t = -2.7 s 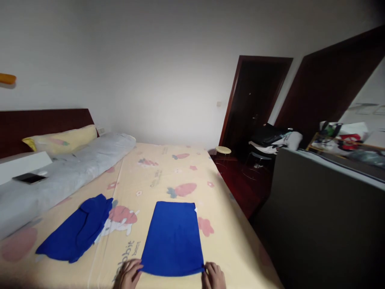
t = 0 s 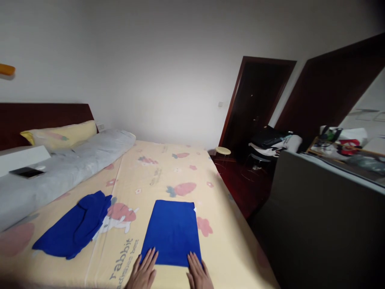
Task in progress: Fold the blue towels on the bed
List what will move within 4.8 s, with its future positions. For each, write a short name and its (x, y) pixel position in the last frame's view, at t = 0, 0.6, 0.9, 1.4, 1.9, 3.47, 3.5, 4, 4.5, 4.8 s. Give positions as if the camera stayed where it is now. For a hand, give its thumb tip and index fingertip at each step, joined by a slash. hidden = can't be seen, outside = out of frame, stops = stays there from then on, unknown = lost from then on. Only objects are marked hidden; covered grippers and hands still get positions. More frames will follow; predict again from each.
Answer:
left hand: (154, 269)/(160, 253) (138, 262)/(147, 258) (139, 257)/(142, 256) (147, 255)/(149, 252) (157, 262)/(163, 249) (157, 245)/(159, 232) (158, 245)/(160, 232) (152, 251)/(157, 238) (138, 261)/(148, 250) (142, 249)/(147, 246)
right hand: (187, 271)/(185, 255) (200, 263)/(194, 260) (201, 260)/(198, 258) (193, 260)/(192, 258) (183, 261)/(178, 252) (184, 246)/(187, 233) (183, 246)/(186, 233) (189, 254)/(189, 240) (198, 261)/(193, 255) (200, 255)/(195, 252)

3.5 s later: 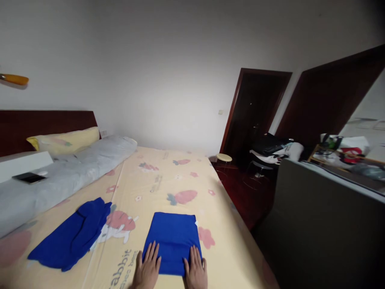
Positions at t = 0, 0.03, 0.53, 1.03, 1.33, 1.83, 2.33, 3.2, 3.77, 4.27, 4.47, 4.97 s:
left hand: (157, 259)/(159, 244) (157, 259)/(160, 244) (151, 265)/(157, 251) (135, 277)/(147, 264) (141, 263)/(145, 260) (160, 270)/(168, 255) (166, 264)/(172, 251) (156, 248)/(158, 235) (155, 246)/(154, 234) (143, 272)/(151, 256) (138, 268)/(150, 256) (139, 261)/(146, 253)
right hand: (185, 260)/(188, 246) (184, 261)/(187, 246) (191, 270)/(190, 254) (200, 279)/(194, 271) (202, 271)/(197, 267) (175, 269)/(174, 256) (174, 266)/(170, 252) (185, 250)/(189, 239) (188, 248)/(191, 238) (197, 273)/(190, 263) (199, 269)/(192, 259) (200, 262)/(195, 255)

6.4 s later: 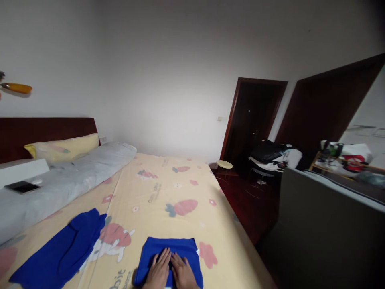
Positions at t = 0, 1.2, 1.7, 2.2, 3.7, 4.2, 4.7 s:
blue towel: (169, 258) (169, 262) (169, 264) (168, 268) (170, 264) stops
left hand: (164, 267)/(171, 252) (136, 288)/(144, 269) (135, 283)/(143, 276) (146, 284)/(156, 262) (161, 277)/(167, 260) (136, 286)/(150, 266) (138, 271)/(147, 257)

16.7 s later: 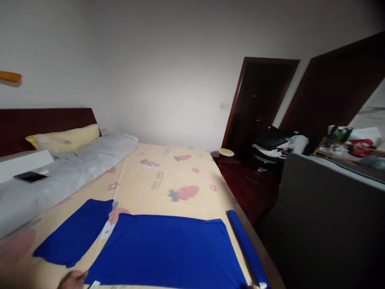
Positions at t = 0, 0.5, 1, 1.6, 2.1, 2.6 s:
blue towel: hidden (168, 250) (168, 245) (171, 227) stops

